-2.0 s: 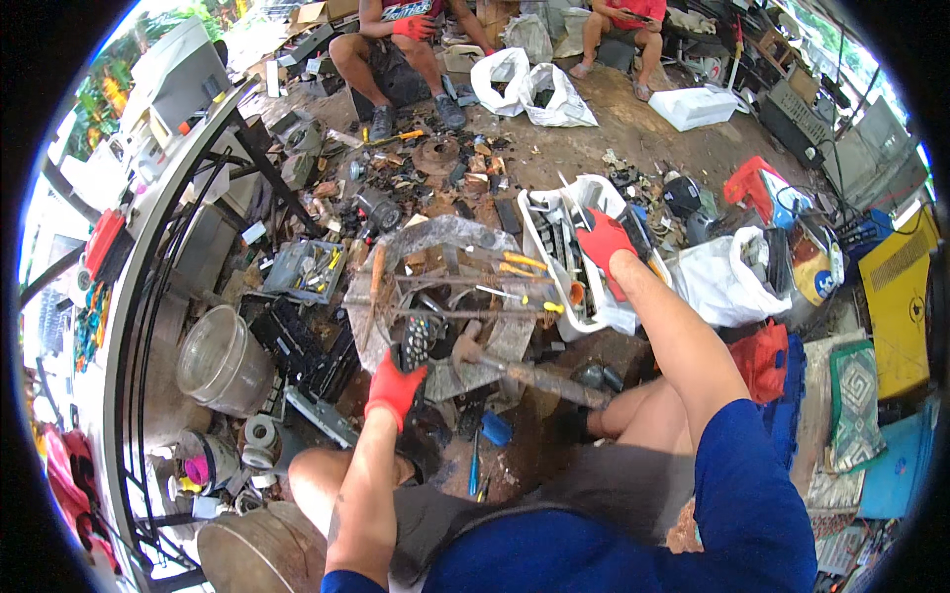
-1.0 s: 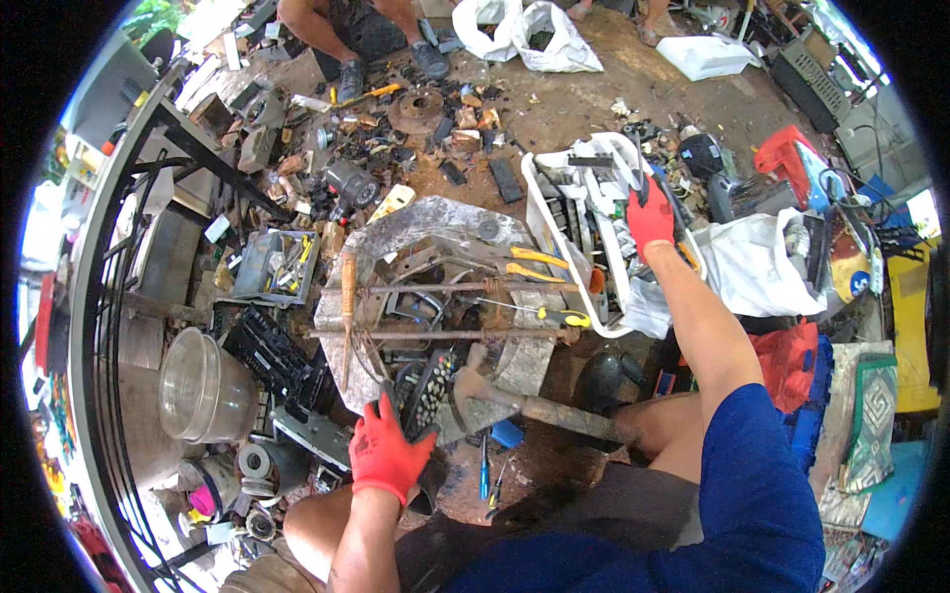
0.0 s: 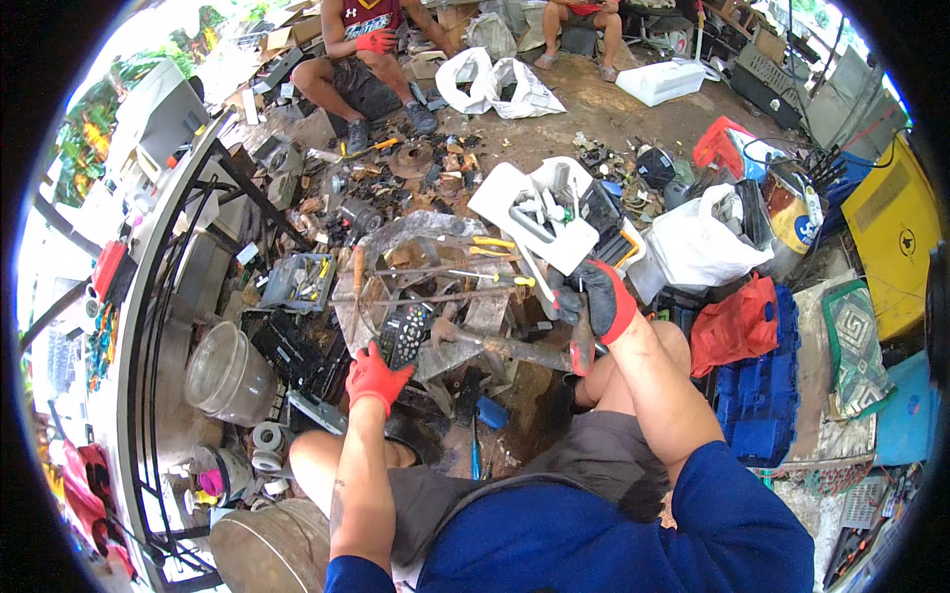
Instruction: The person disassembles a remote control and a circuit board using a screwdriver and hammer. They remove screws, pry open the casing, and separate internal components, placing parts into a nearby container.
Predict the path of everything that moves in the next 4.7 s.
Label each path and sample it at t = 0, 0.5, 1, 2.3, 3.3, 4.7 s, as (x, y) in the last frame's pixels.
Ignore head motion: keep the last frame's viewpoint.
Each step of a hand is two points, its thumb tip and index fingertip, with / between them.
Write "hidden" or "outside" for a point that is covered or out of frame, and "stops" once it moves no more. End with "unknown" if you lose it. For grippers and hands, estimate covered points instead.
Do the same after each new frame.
long red-handled screwdriver: (580, 308) (497, 329) (499, 340) (568, 293) (573, 267) (492, 338)
white plastic casing: (531, 216) (448, 293) (479, 309) hidden hidden hidden
slim black remote with light labels: (390, 331) (381, 358) (381, 358) (390, 326) (385, 353) (385, 353)
left hand: (412, 370)/(368, 343) (443, 349)/(445, 321) (455, 365)/(451, 332) (414, 341)/(420, 336) (411, 357)/(413, 338) (469, 383)/(469, 374)
right hand: (570, 257)/(556, 276) (484, 339)/(489, 296) (475, 346)/(473, 325) (563, 235)/(552, 252) (571, 254)/(587, 242) (473, 308)/(461, 310)

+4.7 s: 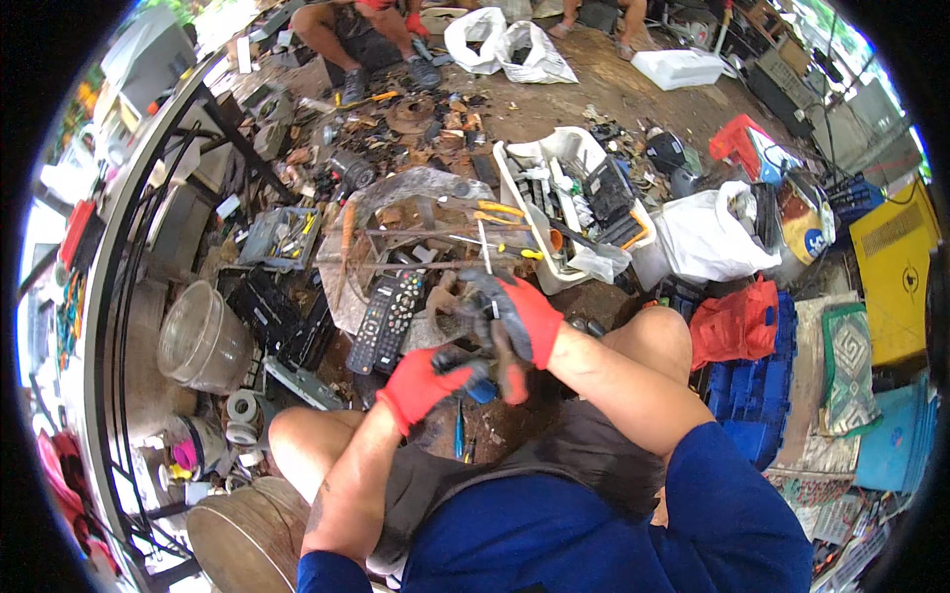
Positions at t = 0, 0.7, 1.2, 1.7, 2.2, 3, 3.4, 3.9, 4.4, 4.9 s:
long red-handled screwdriver: (496, 316) (432, 283) (498, 231) (495, 227) (489, 239) stops
rusty claw hammer: (450, 304) (450, 304) (450, 304) (450, 304) (480, 321) (493, 306) (502, 333) (484, 321) (486, 323) (487, 309)
black remote with round buttons: (398, 319) (398, 319) (401, 307) (403, 306) (402, 308) (440, 321) (427, 319) (431, 331) (448, 341) (374, 310)
slim black remote with light labels: (371, 323) (371, 323) (374, 304) (378, 303) (377, 302) (371, 332) stops
left hand: (468, 366)/(467, 354) (433, 322)/(434, 316) (388, 327)/(356, 294) (394, 339)/(354, 306) (406, 350)/(374, 319) (438, 352)/(418, 325) (412, 333)/(438, 325) (430, 350)/(437, 318) (423, 362)/(415, 325) (347, 345)/(329, 318)
right hand: (478, 282)/(463, 282) (457, 342)/(441, 296) (511, 257)/(519, 226) (513, 258)/(520, 225) (501, 302)/(506, 257) (551, 364)/(540, 311) (508, 370)/(509, 334) (477, 374)/(490, 331) (497, 359)/(501, 320) (505, 331)/(520, 295)

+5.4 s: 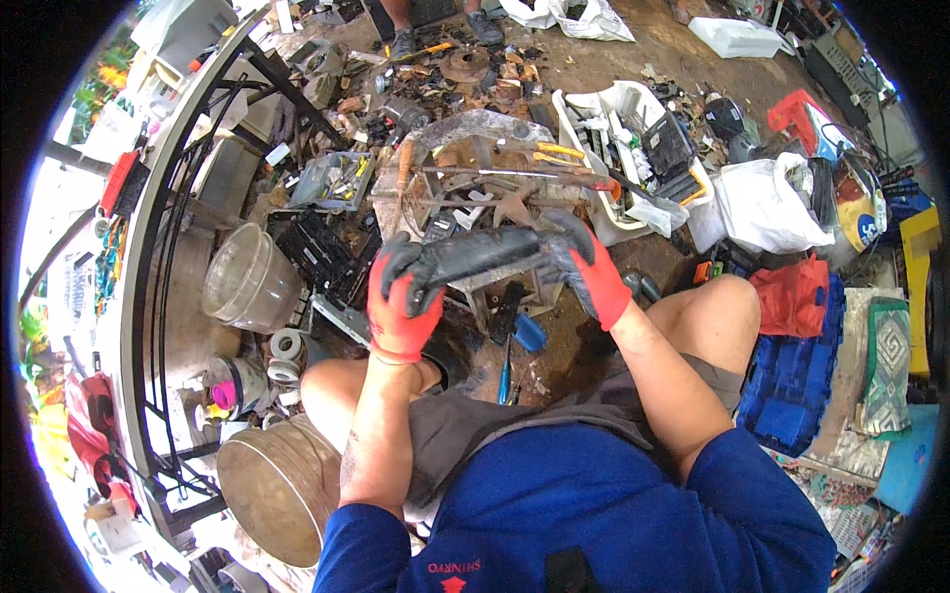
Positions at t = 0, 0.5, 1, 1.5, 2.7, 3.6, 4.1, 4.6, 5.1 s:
rusty claw hammer: (522, 216) (522, 216) (522, 216) (522, 216) (567, 239) (647, 193) (578, 211) (563, 258) (567, 277)
black remote with round buttons: (475, 255) (514, 293) (513, 308) (476, 282) (487, 264) (496, 267) (498, 260) (496, 265) (495, 270)
left hand: (438, 283)/(427, 267) (489, 322)/(492, 292) (509, 327)/(515, 310) (470, 288)/(473, 280) (476, 295)/(462, 261) (489, 303)/(472, 281) (486, 300)/(468, 289) (489, 295)/(467, 283) (493, 320)/(485, 297)
right hand: (553, 255)/(552, 228) (543, 304)/(531, 274) (541, 310)/(526, 261) (561, 267)/(556, 250) (574, 287)/(576, 259) (657, 308)/(629, 265) (613, 283)/(611, 249) (606, 303)/(614, 277) (597, 307)/(605, 283)

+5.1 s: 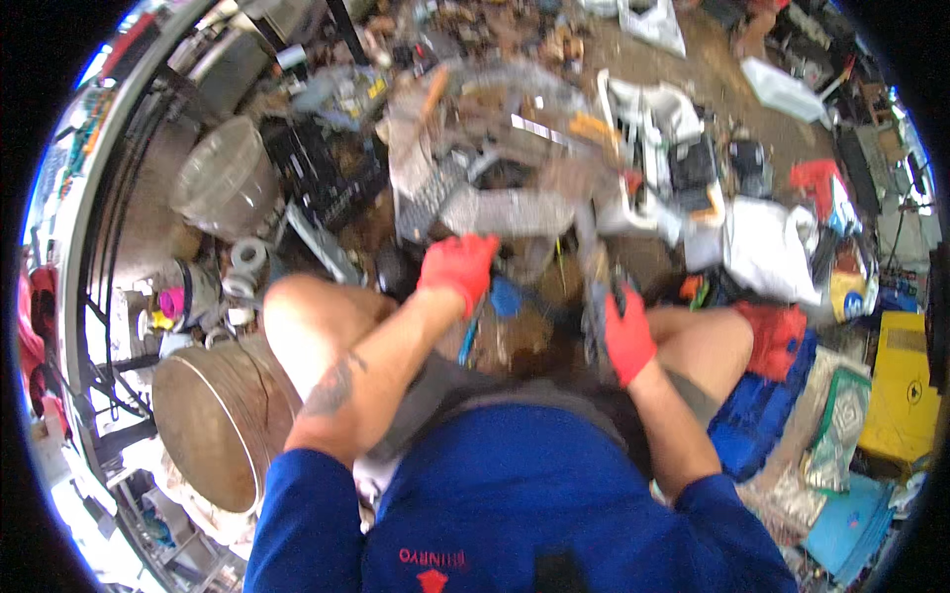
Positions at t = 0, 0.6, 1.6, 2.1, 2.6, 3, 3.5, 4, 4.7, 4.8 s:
rusty claw hammer: (591, 252) (572, 261) (613, 232) (605, 251) (598, 248) (583, 180) (598, 194) stops
black remote with round buttons: (503, 225) (500, 231) (496, 202) (510, 209) (516, 218) (450, 211) (521, 198) (534, 209) (528, 214) (530, 218)
left hand: (485, 276)/(482, 251) (490, 255)/(469, 237) (476, 233)/(464, 206) (479, 241)/(469, 213) (485, 250)/(475, 221) (433, 231)/(430, 210) (496, 244)/(498, 201) (511, 237)/(510, 209) (514, 234)/(505, 195) (525, 231)/(518, 191)
right hand: (601, 292)/(611, 270) (586, 305)/(597, 290) (626, 274)/(628, 258) (614, 286)/(620, 272) (605, 290)/(612, 276) (595, 212)/(618, 197) (564, 200)/(579, 164) (547, 213)/(546, 186) (532, 214)/(539, 192) (523, 226)/(528, 205)

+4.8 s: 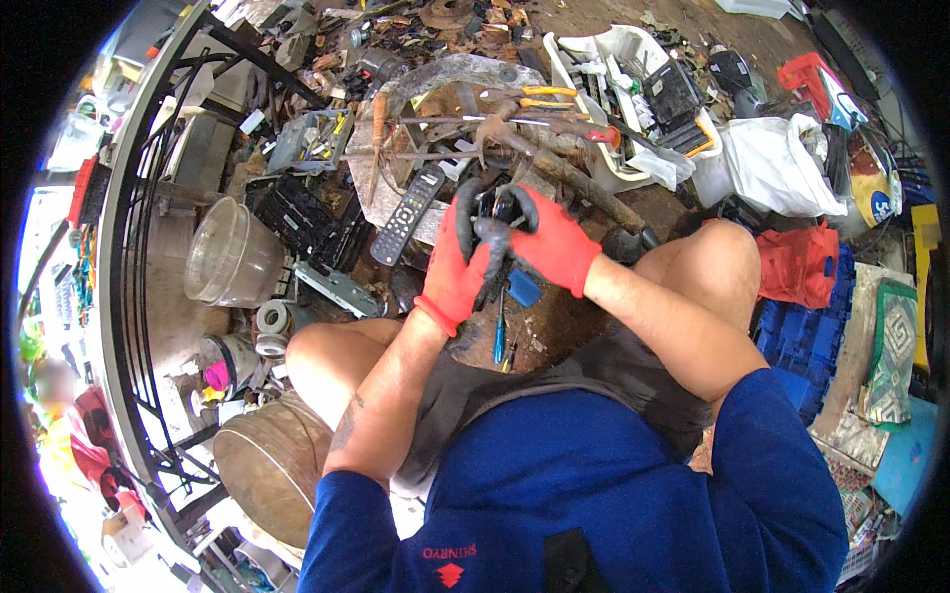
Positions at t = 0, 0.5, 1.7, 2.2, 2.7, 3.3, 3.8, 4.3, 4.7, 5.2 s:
long red-handled screwdriver: (551, 125) (551, 125) (551, 125) (551, 125) (551, 125) (551, 125) (550, 120) (555, 116) (512, 214) (508, 223)
black remote with round buttons: (497, 216) (494, 233) (518, 236) (514, 234) (493, 226) (411, 232) (410, 226) (387, 227) (359, 233) (362, 236)
black remote faceplate with button holes: hidden hidden (360, 191) (386, 198) (386, 186) stops
green and orange circuit board: hidden hidden (514, 224) (509, 222) (489, 205) (410, 217) (417, 220) (392, 217) (365, 226) (369, 229)
left hand: (492, 234)/(477, 193) (470, 214)/(484, 199) (314, 195)/(318, 181) (354, 200)/(329, 199) (447, 222)/(430, 181) (327, 182)/(395, 166) (332, 178)/(400, 159) (315, 176)/(376, 152) (295, 186)/(349, 164) (304, 185)/(356, 168)
right hand: (492, 228)/(494, 203) (482, 256)/(480, 212) (561, 181)/(546, 165) (562, 181)/(542, 167) (552, 183)/(521, 182) (549, 169)/(552, 149) (591, 141)/(602, 117) (628, 177)/(617, 144) (581, 233)/(567, 187) (579, 235)/(559, 199)

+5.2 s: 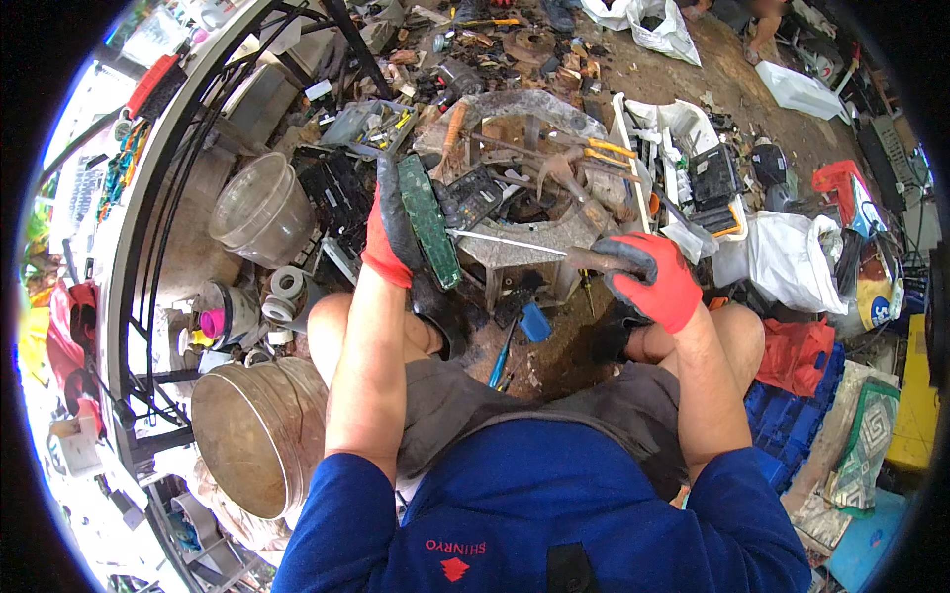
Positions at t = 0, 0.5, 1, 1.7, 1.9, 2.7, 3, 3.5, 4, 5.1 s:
long red-handled screwdriver: (564, 254) (557, 269) (578, 222) (612, 188) stops
black remote with round buttons: (420, 227) (430, 234) (422, 236) (472, 257) (494, 265) (493, 247) (496, 252) (498, 286) (492, 313) (483, 310)
green and orange circuit board: (429, 222) (439, 228) (427, 217) (480, 243) (504, 253) (519, 203) (520, 204) (500, 238) (519, 276) (513, 279)
left hand: (383, 160)/(433, 163) (391, 158)/(455, 163) (390, 171)/(409, 168) (445, 191)/(459, 191) (470, 194)/(489, 189) (467, 177)/(503, 161) (468, 175)/(513, 166) (476, 184)/(498, 195) (521, 222)/(531, 235) (511, 215)/(519, 226)
right hand: (616, 281)/(608, 246) (599, 274)/(587, 286) (619, 245)/(605, 234) (558, 254)/(569, 201) (524, 300)/(525, 250) (573, 248)/(542, 240) (575, 251)/(543, 243) (549, 274)/(549, 241) (551, 293)/(538, 270) (553, 279)/(545, 251)

